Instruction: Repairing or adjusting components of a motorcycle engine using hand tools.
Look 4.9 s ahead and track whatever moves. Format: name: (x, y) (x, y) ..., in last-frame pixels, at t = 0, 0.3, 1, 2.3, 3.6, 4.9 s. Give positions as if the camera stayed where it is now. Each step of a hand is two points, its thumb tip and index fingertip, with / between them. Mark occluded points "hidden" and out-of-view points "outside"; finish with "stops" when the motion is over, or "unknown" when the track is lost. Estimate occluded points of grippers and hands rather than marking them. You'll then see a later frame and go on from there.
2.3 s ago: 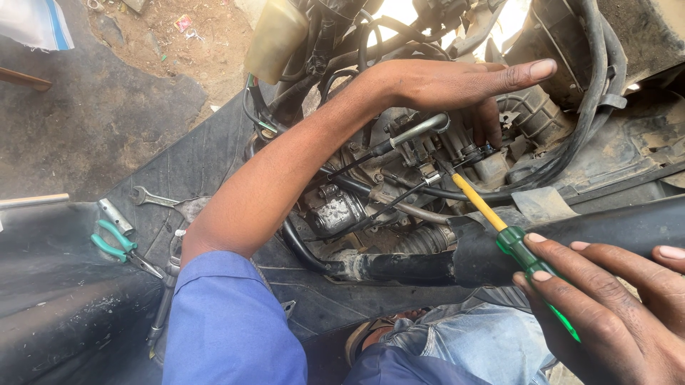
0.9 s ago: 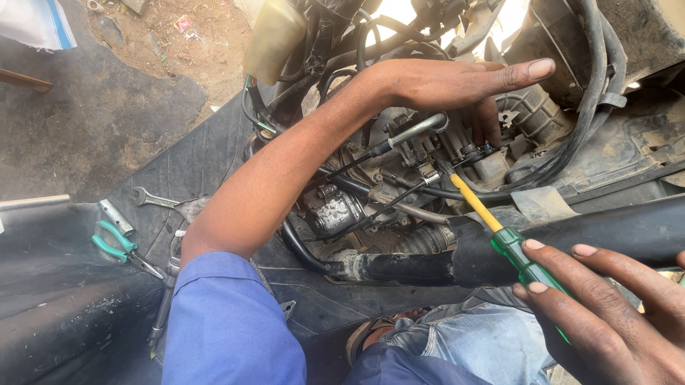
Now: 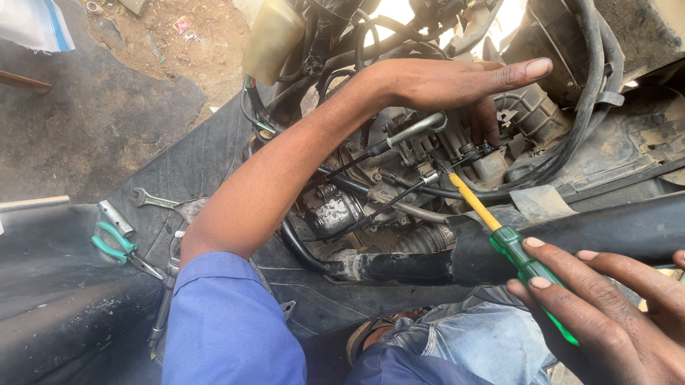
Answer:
left hand: (532, 83)/(487, 134) (533, 84)/(488, 134) (533, 80)/(488, 138) (535, 82)/(488, 137) (532, 83)/(486, 134) (532, 73)/(492, 113)
right hand: (526, 307)/(540, 270) (521, 298)/(547, 268) (530, 297)/(540, 276) (517, 285)/(552, 266) (518, 284)/(554, 264) unknown

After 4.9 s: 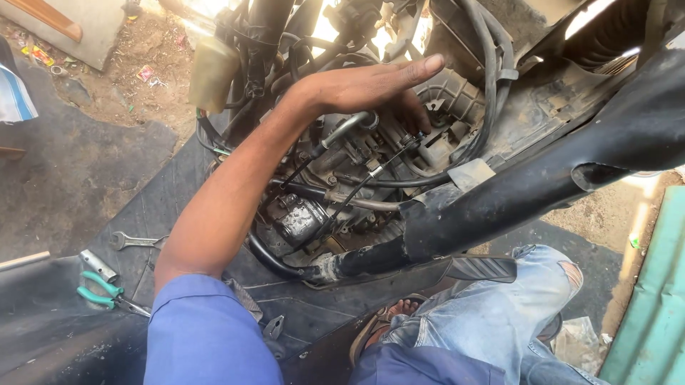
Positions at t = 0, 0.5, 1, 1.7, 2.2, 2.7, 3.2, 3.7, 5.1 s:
green and yellow screwdriver: hidden (469, 316) (472, 313) (475, 317) (470, 289) (457, 224) (431, 217) (424, 210) (421, 214)
left hand: (433, 70)/(425, 111) (435, 78)/(431, 74) (435, 76)/(429, 61) (436, 75)/(433, 67) (446, 73)/(427, 114) (442, 70)/(423, 125) stops

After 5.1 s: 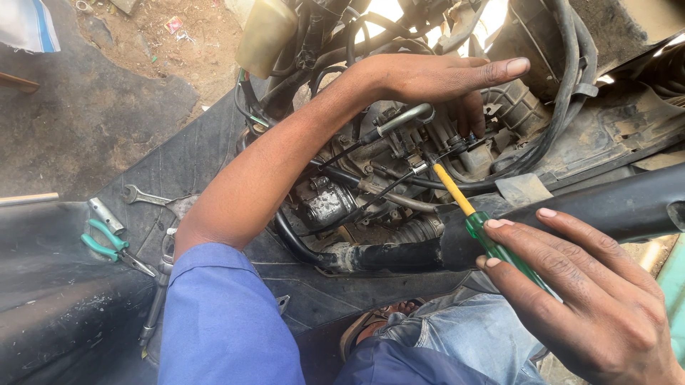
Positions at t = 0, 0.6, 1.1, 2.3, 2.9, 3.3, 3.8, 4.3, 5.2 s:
green and yellow screwdriver: (478, 224) (477, 223) (477, 222) (490, 220) (494, 218) (486, 219) (488, 220) (486, 221) (481, 222)
left hand: (525, 79)/(472, 128) (524, 77)/(471, 128) (521, 75)/(469, 127) (519, 74)/(468, 127) (517, 77)/(468, 123) (517, 76)/(471, 116) (509, 77)/(478, 100) (511, 77)/(486, 90) (509, 78)/(481, 92)
right hand: (502, 280)/(493, 259) (502, 281)/(490, 259) (497, 279)/(489, 260) (490, 252)/(555, 288) (509, 251)/(560, 281) (502, 259)/(547, 260) (517, 270)/(534, 256) (513, 270)/(529, 256) (522, 269)/(516, 255)

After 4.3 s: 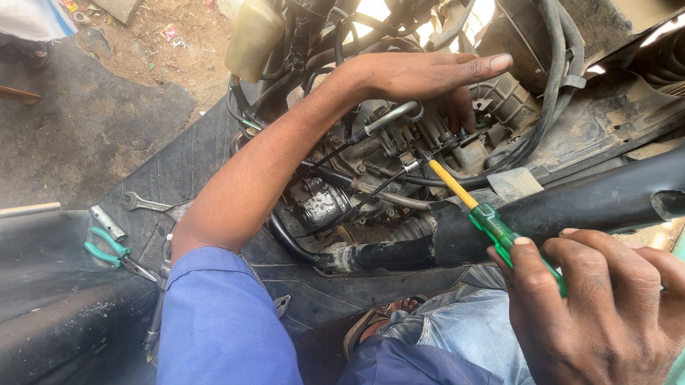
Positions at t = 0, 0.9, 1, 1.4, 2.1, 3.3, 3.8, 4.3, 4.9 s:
green and yellow screwdriver: (483, 216) (478, 217) (479, 218) (498, 224) (560, 304) (461, 191) (453, 190) (448, 191) (444, 190)
left hand: (503, 72)/(481, 87) (500, 74)/(476, 89) (497, 75)/(474, 95) (497, 64)/(479, 90) (499, 69)/(486, 51) (497, 68)/(478, 79) (497, 70)/(472, 104) (495, 61)/(464, 116) (493, 44)/(462, 112)
right hand: (511, 264)/(526, 249) (520, 262)/(513, 248) (520, 262)/(511, 248) (525, 275)/(540, 244) (576, 326)/(583, 300) (501, 248)/(498, 241) (492, 251)/(486, 248) (484, 251)/(472, 246) (488, 241)/(476, 238)

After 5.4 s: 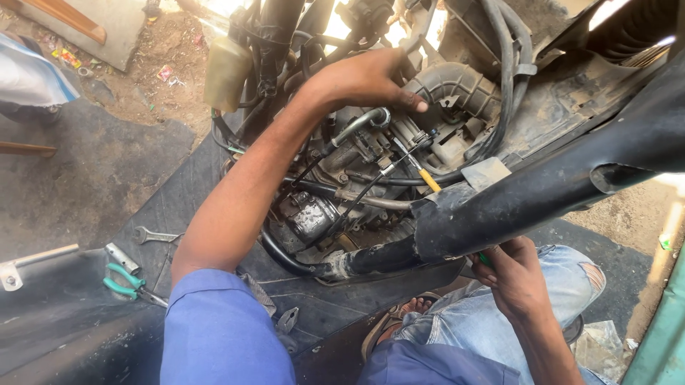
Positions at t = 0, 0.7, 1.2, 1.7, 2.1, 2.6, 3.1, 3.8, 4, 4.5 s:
left hand: (427, 105)/(413, 75) (420, 116)/(396, 101) (418, 112)/(395, 103) (418, 110)/(395, 103) (417, 108)/(398, 103) (417, 108)/(396, 101) (416, 110)/(395, 100) (418, 112)/(393, 104) (417, 111)/(391, 104) (417, 107)/(396, 99)
right hand: (484, 237)/(472, 243) (484, 236)/(474, 241) (481, 235)/(473, 240) (472, 241)/(467, 238) (468, 245)/(461, 244) (470, 242)/(458, 243) (472, 242)/(460, 245) (472, 238)/(463, 246) (468, 241)/(463, 242) (463, 242)/(461, 241)

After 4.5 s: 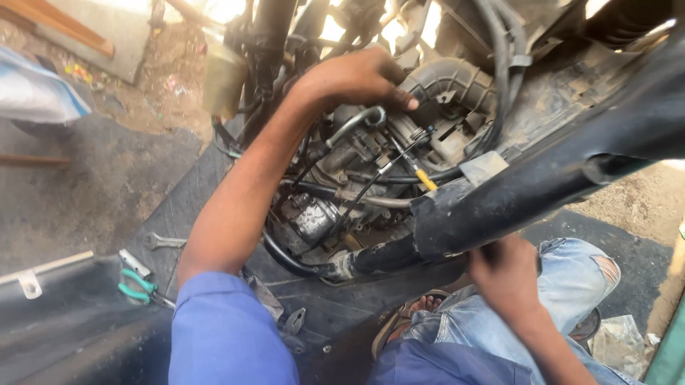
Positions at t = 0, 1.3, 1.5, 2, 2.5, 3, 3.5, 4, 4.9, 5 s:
right hand: (465, 240)/(463, 238) (477, 237)/(478, 224) (484, 229)/(471, 231) (488, 228)/(472, 230) (482, 231)/(473, 231) (480, 234)/(478, 227) (480, 234)/(473, 229) (467, 240)/(496, 222) (489, 235)/(477, 231) (481, 232)/(474, 230)

